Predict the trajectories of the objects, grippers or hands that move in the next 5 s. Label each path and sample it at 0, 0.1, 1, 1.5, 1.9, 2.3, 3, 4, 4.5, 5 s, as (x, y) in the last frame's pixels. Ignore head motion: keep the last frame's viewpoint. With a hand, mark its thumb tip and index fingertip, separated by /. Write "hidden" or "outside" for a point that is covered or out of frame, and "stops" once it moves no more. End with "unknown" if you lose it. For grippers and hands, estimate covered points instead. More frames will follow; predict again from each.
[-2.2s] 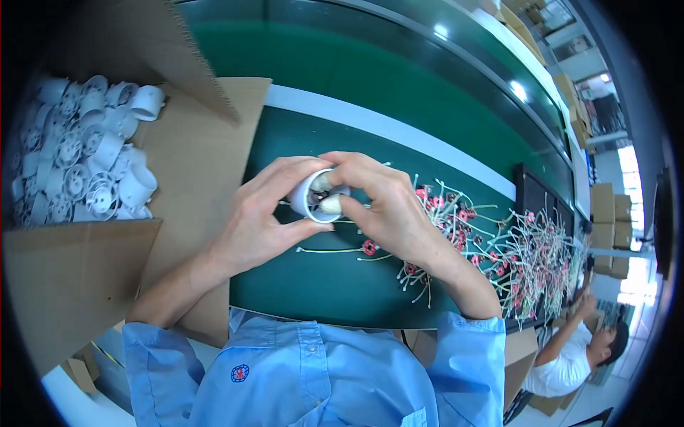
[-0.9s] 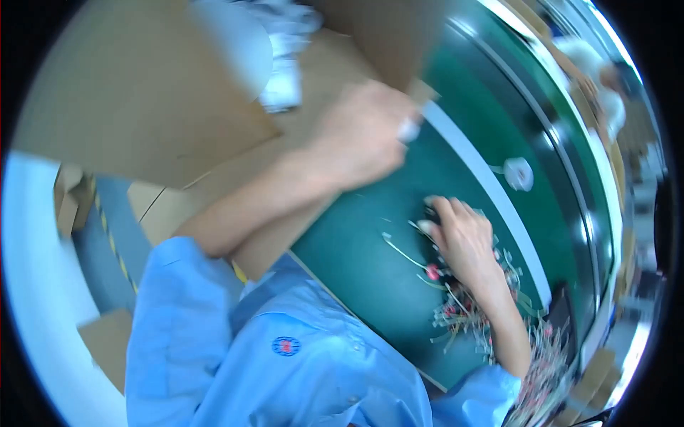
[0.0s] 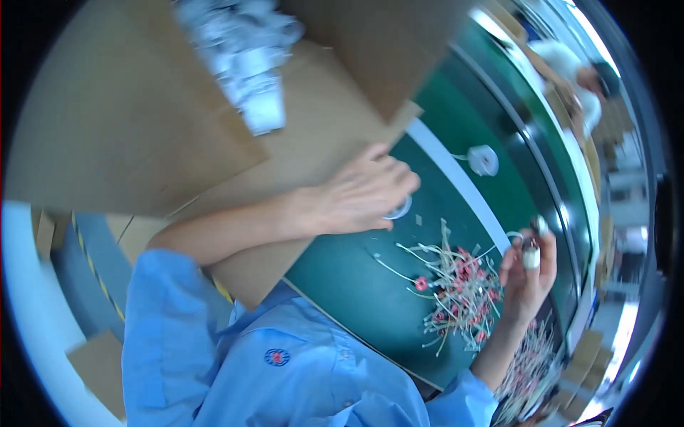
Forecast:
white plastic fan housing: (397, 203) (406, 214) (400, 242) (402, 240) (406, 236) (413, 229) (413, 232) (411, 244) (412, 238) (459, 193)
small motor coil with wire: (530, 241) (535, 254) (467, 236) (447, 234) (461, 217) (445, 236) (434, 260) (401, 249) (403, 237) (436, 218)
left hand: (387, 217)/(404, 189) (394, 228)/(413, 198) (384, 270)/(397, 221) (387, 271)/(404, 216) (383, 261)/(407, 211) (392, 258)/(411, 204) (391, 264)/(413, 217) (389, 265)/(424, 222) (392, 260)/(420, 219) (356, 186)/(376, 142)
right hand: (531, 252)/(533, 223) (538, 265)/(541, 232) (479, 250)/(484, 218) (450, 244)/(455, 215) (457, 228)/(465, 199) (441, 242)/(451, 216) (437, 260)/(438, 244) (402, 261)/(410, 242) (406, 249)/(414, 233) (463, 204)/(468, 194)

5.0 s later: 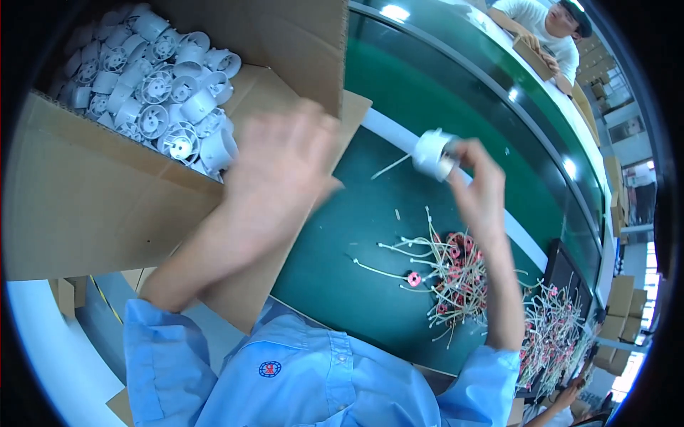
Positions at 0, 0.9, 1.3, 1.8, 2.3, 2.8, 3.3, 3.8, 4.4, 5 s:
white plastic fan housing: (435, 154) (339, 53) stops
white plastic fan housing: (218, 149) (362, 171) (362, 191) (383, 218) (386, 219) (381, 211) (384, 210) (383, 200) (387, 209) (391, 222)
small motor coil with wire: (420, 183) (463, 139) stops
small motor coil with wire: (414, 279) (413, 269) (477, 256) (486, 226) (484, 206) (472, 203) (461, 191) (460, 203) (431, 264) (419, 229)
left hand: (326, 176)/(328, 127) (344, 190)/(355, 175) (343, 206)/(359, 193) (360, 234)/(398, 198) (364, 239)/(399, 196) (374, 237)/(393, 187) (371, 241)/(393, 191) (373, 239)/(390, 180) (373, 237)/(397, 183) (375, 248)/(401, 193)
right hand: (447, 165)/(450, 153) (416, 278)/(413, 261) (476, 259)/(468, 235) (481, 237)/(479, 205) (470, 222)/(471, 186) (455, 220)/(465, 185) (442, 205)/(450, 177) (439, 213)/(453, 189) (410, 282)/(417, 254) (417, 240)/(415, 217)

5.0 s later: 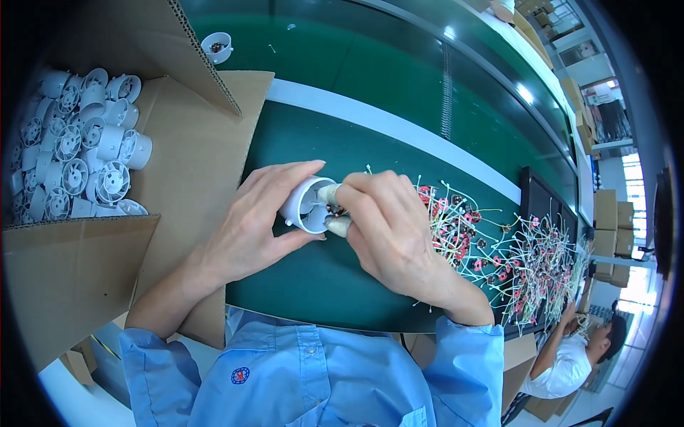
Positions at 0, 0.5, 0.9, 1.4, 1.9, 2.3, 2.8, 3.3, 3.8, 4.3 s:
white plastic fan housing: (311, 205) (306, 205) (305, 199) (352, 118) (415, 94) stops
white plastic fan housing: (135, 149) (135, 149) (135, 149) (135, 149) (122, 120) (195, 148) (188, 144) (180, 142) (303, 171) (312, 181)
small motor coil with wire: (336, 209) (312, 208) (310, 199) (374, 134) (418, 94) stops
small motor coil with wire: hidden hidden hidden hidden hidden hidden (406, 171) (403, 174) (419, 200) (453, 194)
left hand: (313, 232)/(320, 168) (312, 231)/(319, 173) (310, 227)/(312, 170) (260, 178)/(238, 120) (144, 142)/(141, 126) (180, 165)/(197, 139) (170, 169)/(193, 129) (168, 161)/(176, 114) (304, 194)/(307, 134) (314, 203)/(322, 144)
right hand: (354, 214)/(339, 191) (334, 219)/(318, 201) (325, 205)/(319, 188) (370, 124)/(367, 110) (438, 91)/(434, 80) (416, 189)/(407, 173) (413, 176)/(400, 155) (413, 182)/(396, 163) (431, 201)/(421, 178) (454, 206)/(452, 172)

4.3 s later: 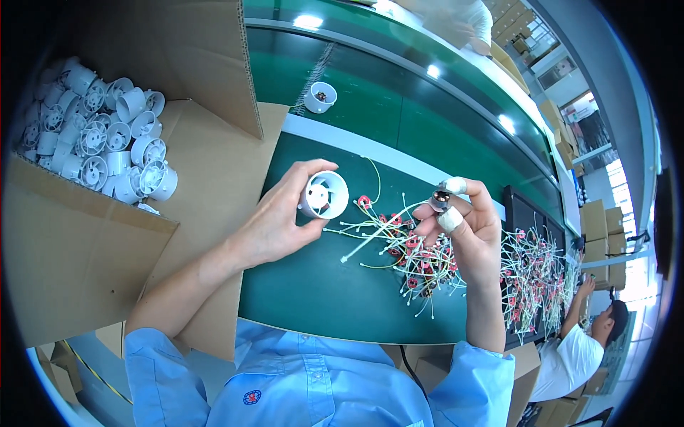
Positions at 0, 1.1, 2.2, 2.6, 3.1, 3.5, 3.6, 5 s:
white plastic fan housing: (324, 195) (325, 219) (328, 220) (329, 221) (324, 217) (321, 210) (318, 210) (377, 118)
white plastic fan housing: (161, 181) (161, 181) (161, 181) (161, 181) (161, 181) (161, 181) (161, 181) (305, 180)
small motor coil with wire: (440, 200) (402, 175) (347, 205) (334, 214) (329, 213) (325, 206) (320, 207) (377, 117)
left hand: (322, 219)/(331, 167) (330, 256)/(334, 194) (335, 252)/(343, 190) (338, 251)/(347, 188) (333, 240)/(338, 187) (329, 234)/(332, 183) (327, 232)/(332, 181) (318, 217)/(309, 158)
right hand: (442, 209)/(438, 183) (392, 197)/(404, 163) (364, 231)/(348, 201) (353, 233)/(338, 211) (349, 228)/(338, 210) (337, 219)/(336, 201) (335, 221)/(333, 202) (365, 198)/(355, 186)

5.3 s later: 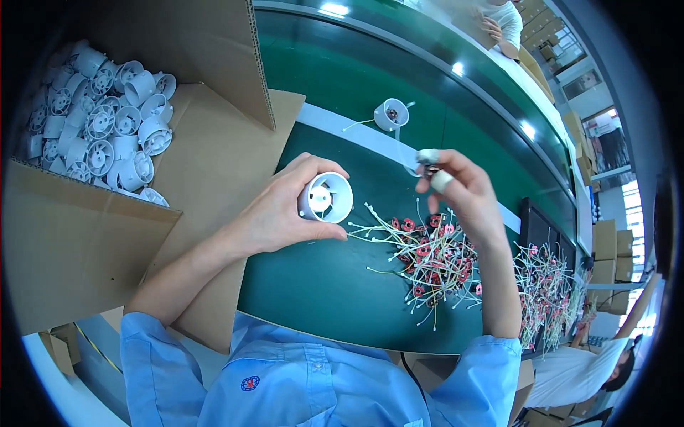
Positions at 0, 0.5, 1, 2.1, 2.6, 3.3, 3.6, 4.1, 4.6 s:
white plastic fan housing: (327, 199) (326, 203) (332, 214) (327, 194) (329, 198) (335, 207) (332, 200) (334, 199) (342, 214)
small motor coil with wire: (431, 171) (449, 226) (398, 221) (415, 256) (464, 260) (405, 216) (404, 205) (411, 222) (402, 243)
left hand: (341, 237)/(339, 177) (338, 244)/(340, 182) (334, 258)/(346, 195) (335, 234)/(337, 171) (330, 231)/(344, 176) (336, 250)/(355, 186) (334, 247)/(348, 178) (337, 247)/(351, 180) (340, 249)/(357, 192)
right hand: (427, 180)/(417, 157) (477, 227)/(427, 204) (423, 212)/(381, 207) (438, 243)/(398, 247) (496, 251)/(451, 248) (431, 206)/(395, 201) (428, 202)/(400, 187) (421, 223)/(401, 215) (399, 254)/(396, 238)

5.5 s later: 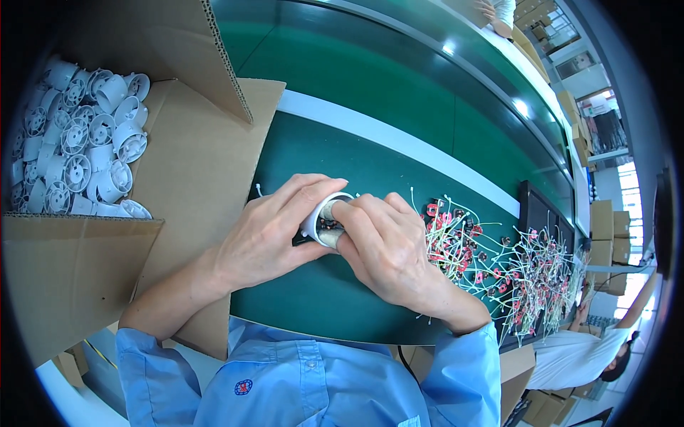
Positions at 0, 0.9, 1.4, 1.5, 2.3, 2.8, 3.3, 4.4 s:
white plastic fan housing: (328, 221) (313, 196) (419, 109) (426, 109) (377, 96) stops
white plastic fan housing: (129, 142) (129, 142) (129, 120) (132, 113) (246, 149) (334, 185) (337, 185) (317, 206)
small motor coil with wire: (330, 224) (319, 193) (341, 154) (346, 147) (377, 95) stops
small motor coil with wire: hidden hidden hidden hidden (387, 206) (408, 200) (450, 204) (402, 165)
left hand: (330, 245)/(344, 184) (320, 218)/(323, 161) (143, 145)/(141, 136) (149, 134)/(147, 130) (219, 165)/(238, 137) (317, 202)/(324, 189) (331, 208)/(344, 163) (334, 241)/(324, 172)
right hand: (345, 234)/(335, 213) (327, 208)/(325, 187) (424, 109)/(430, 102) (433, 110)/(437, 104) (395, 213)/(388, 198) (414, 206)/(410, 186) (437, 214)/(445, 183) (388, 176)/(396, 142)

